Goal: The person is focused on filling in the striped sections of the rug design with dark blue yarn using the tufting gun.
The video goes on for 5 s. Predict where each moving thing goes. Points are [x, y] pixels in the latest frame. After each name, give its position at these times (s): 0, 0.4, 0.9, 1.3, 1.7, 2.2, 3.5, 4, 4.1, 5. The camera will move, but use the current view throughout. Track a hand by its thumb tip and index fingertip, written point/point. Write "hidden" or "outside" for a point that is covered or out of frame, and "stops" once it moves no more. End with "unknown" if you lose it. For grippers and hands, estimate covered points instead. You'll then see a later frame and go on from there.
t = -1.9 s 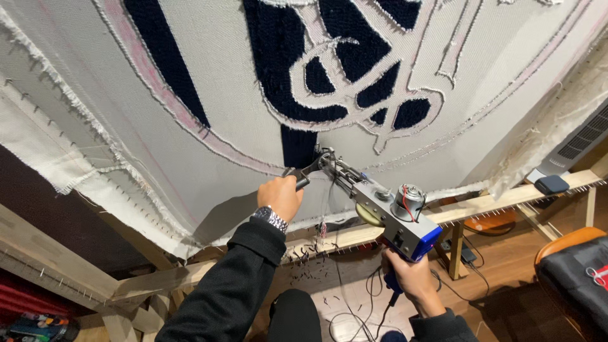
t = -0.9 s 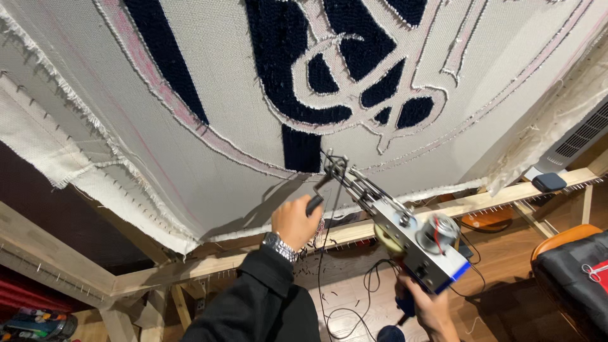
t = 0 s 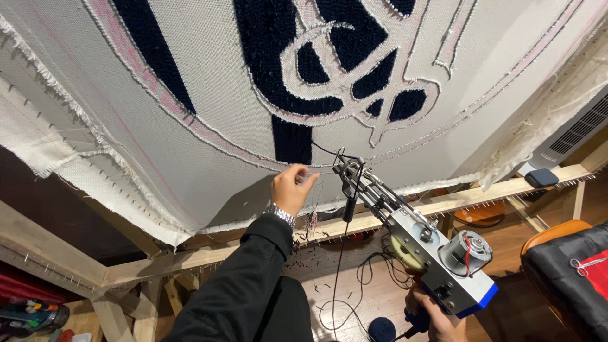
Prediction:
silver and blue tufting gun: [422, 245] [425, 246] [423, 247] [422, 248] [422, 248] [428, 253] [428, 259] [428, 260] [428, 260] [410, 248]
dark blue yarn strand: [341, 247] [341, 247] [341, 247] [341, 247] [336, 165] [333, 169] [356, 252] [356, 254] [356, 255] [308, 232]
left hand: [317, 178]/[309, 178] [315, 167]/[313, 175] [312, 160]/[311, 167] [321, 173]/[312, 177] [323, 151]/[325, 162] [317, 168]/[325, 176] [355, 295]/[361, 301] [358, 301]/[362, 307] [357, 301]/[361, 308] [338, 236]/[339, 226]
right hand: [416, 295]/[407, 279] [418, 297]/[409, 279] [416, 298]/[408, 279] [417, 298]/[407, 280] [417, 301]/[409, 283] [422, 303]/[410, 285] [423, 311]/[413, 296] [423, 314]/[411, 292] [423, 313]/[413, 293] [406, 304]/[399, 290]

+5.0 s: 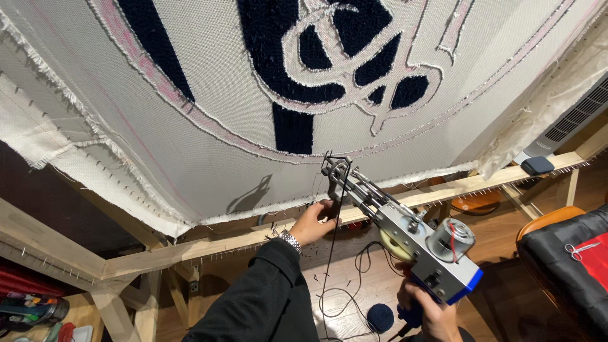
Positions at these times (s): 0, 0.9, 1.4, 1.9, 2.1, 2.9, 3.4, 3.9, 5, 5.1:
silver and blue tufting gun: [409, 234] [383, 218] [378, 210] [363, 196] [359, 197] [359, 197] [344, 205] [348, 205] [355, 191] [356, 189]
left hand: [338, 224]/[339, 213] [316, 209]/[304, 221] [314, 203]/[304, 214] [296, 183]/[289, 193] [289, 182]/[284, 189] [288, 176]/[279, 181] [282, 166]/[274, 171] [281, 167]/[273, 171] [284, 151]/[273, 157] [285, 149]/[272, 155]
right hand: [407, 288]/[399, 275] [383, 266]/[383, 266] [377, 257]/[381, 259] [363, 242]/[369, 233] [357, 242]/[362, 238] [357, 242]/[359, 245] [338, 249]/[344, 239] [343, 252]/[347, 250] [350, 240]/[354, 235] [349, 240]/[354, 234]

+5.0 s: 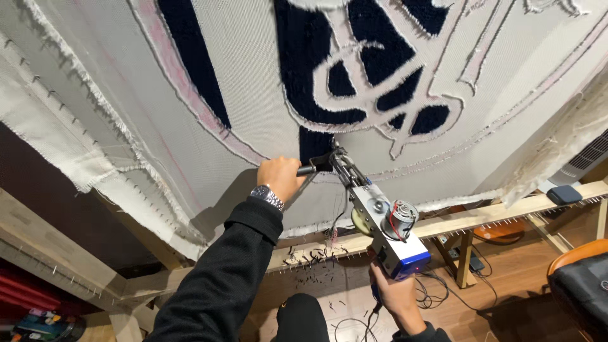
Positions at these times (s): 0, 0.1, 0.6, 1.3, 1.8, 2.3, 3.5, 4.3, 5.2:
silver and blue tufting gun: [380, 219] [381, 216] [385, 204] [411, 228] [431, 248] [449, 254] [441, 260] [411, 257] [404, 252]
dark blue yarn strand: [334, 228] [334, 228] [334, 228] [334, 228] [334, 228] [334, 228] [334, 228] [360, 270] [346, 261]
left hand: [309, 177]/[297, 183] [309, 176]/[297, 181] [305, 169]/[297, 170] [355, 217]/[340, 201] [370, 228]/[363, 226] [339, 151]/[343, 158] [371, 235]/[372, 223] [351, 252]/[342, 242] [349, 248]/[343, 250]
right hand: [374, 270]/[378, 264] [374, 269]/[378, 263] [378, 259]/[383, 256] [406, 286]/[407, 283] [423, 307]/[426, 296] [437, 317]/[450, 297] [433, 324]/[426, 301] [407, 316]/[400, 292] [403, 310]/[395, 286]

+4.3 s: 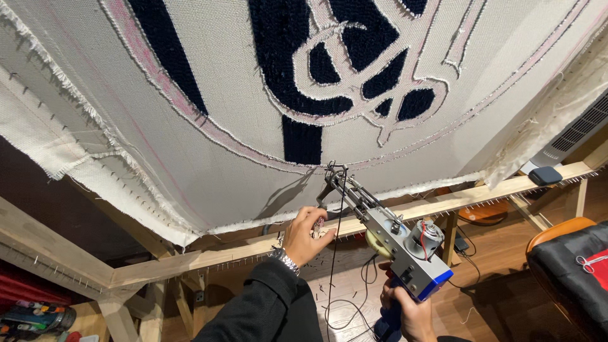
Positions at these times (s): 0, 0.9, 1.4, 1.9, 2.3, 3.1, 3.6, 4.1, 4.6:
silver and blue tufting gun: [393, 237] [386, 233] [387, 229] [378, 210] [379, 204] [382, 200] [367, 210] [363, 207] [353, 207]
dark blue yarn strand: [334, 249] [326, 240] [326, 233] [323, 209] [312, 206] stops
left hand: [335, 235]/[327, 225] [334, 231]/[328, 233] [333, 227]/[327, 231] [322, 212]/[312, 217] [307, 200]/[303, 209] [300, 194]/[294, 201] [295, 193]/[288, 200] [293, 189]/[288, 192] [290, 179]/[283, 187]
right hand: [389, 294]/[382, 272] [385, 288]/[378, 266] [387, 283]/[381, 262] [384, 264]/[387, 261] [386, 253]/[391, 253] [388, 249]/[394, 250] [370, 264]/[376, 253] [357, 253]/[361, 253] [350, 258]/[356, 246]

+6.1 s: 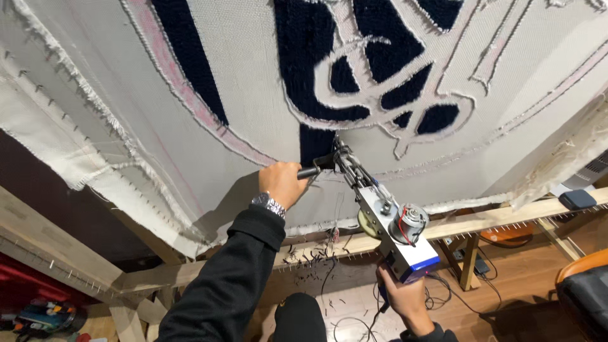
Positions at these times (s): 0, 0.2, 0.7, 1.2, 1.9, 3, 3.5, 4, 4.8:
silver and blue tufting gun: [385, 219] [387, 223] [396, 208] [390, 214] [393, 209] [391, 203] [395, 195] [392, 198] [402, 207]
right hand: [381, 278]/[385, 272] [384, 277]/[387, 272] [392, 263]/[391, 269] [391, 266]/[399, 247] [392, 267]/[398, 252] [391, 262]/[398, 248] [392, 253]/[392, 255] [390, 256]/[397, 242] [398, 267]/[398, 265]

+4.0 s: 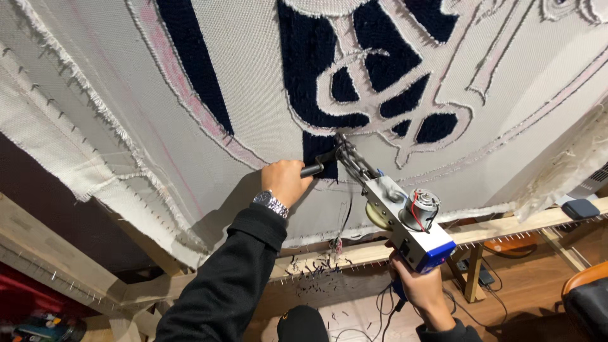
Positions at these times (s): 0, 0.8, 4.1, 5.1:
silver and blue tufting gun: [395, 206] [406, 215] [473, 293] [422, 275]
left hand: [309, 180]/[301, 185] [322, 191]/[310, 197] [386, 271]/[380, 266] [358, 252]/[335, 263]
right hand: [395, 265]/[401, 251] [402, 276]/[403, 274] outside/[456, 337] outside/[413, 314]

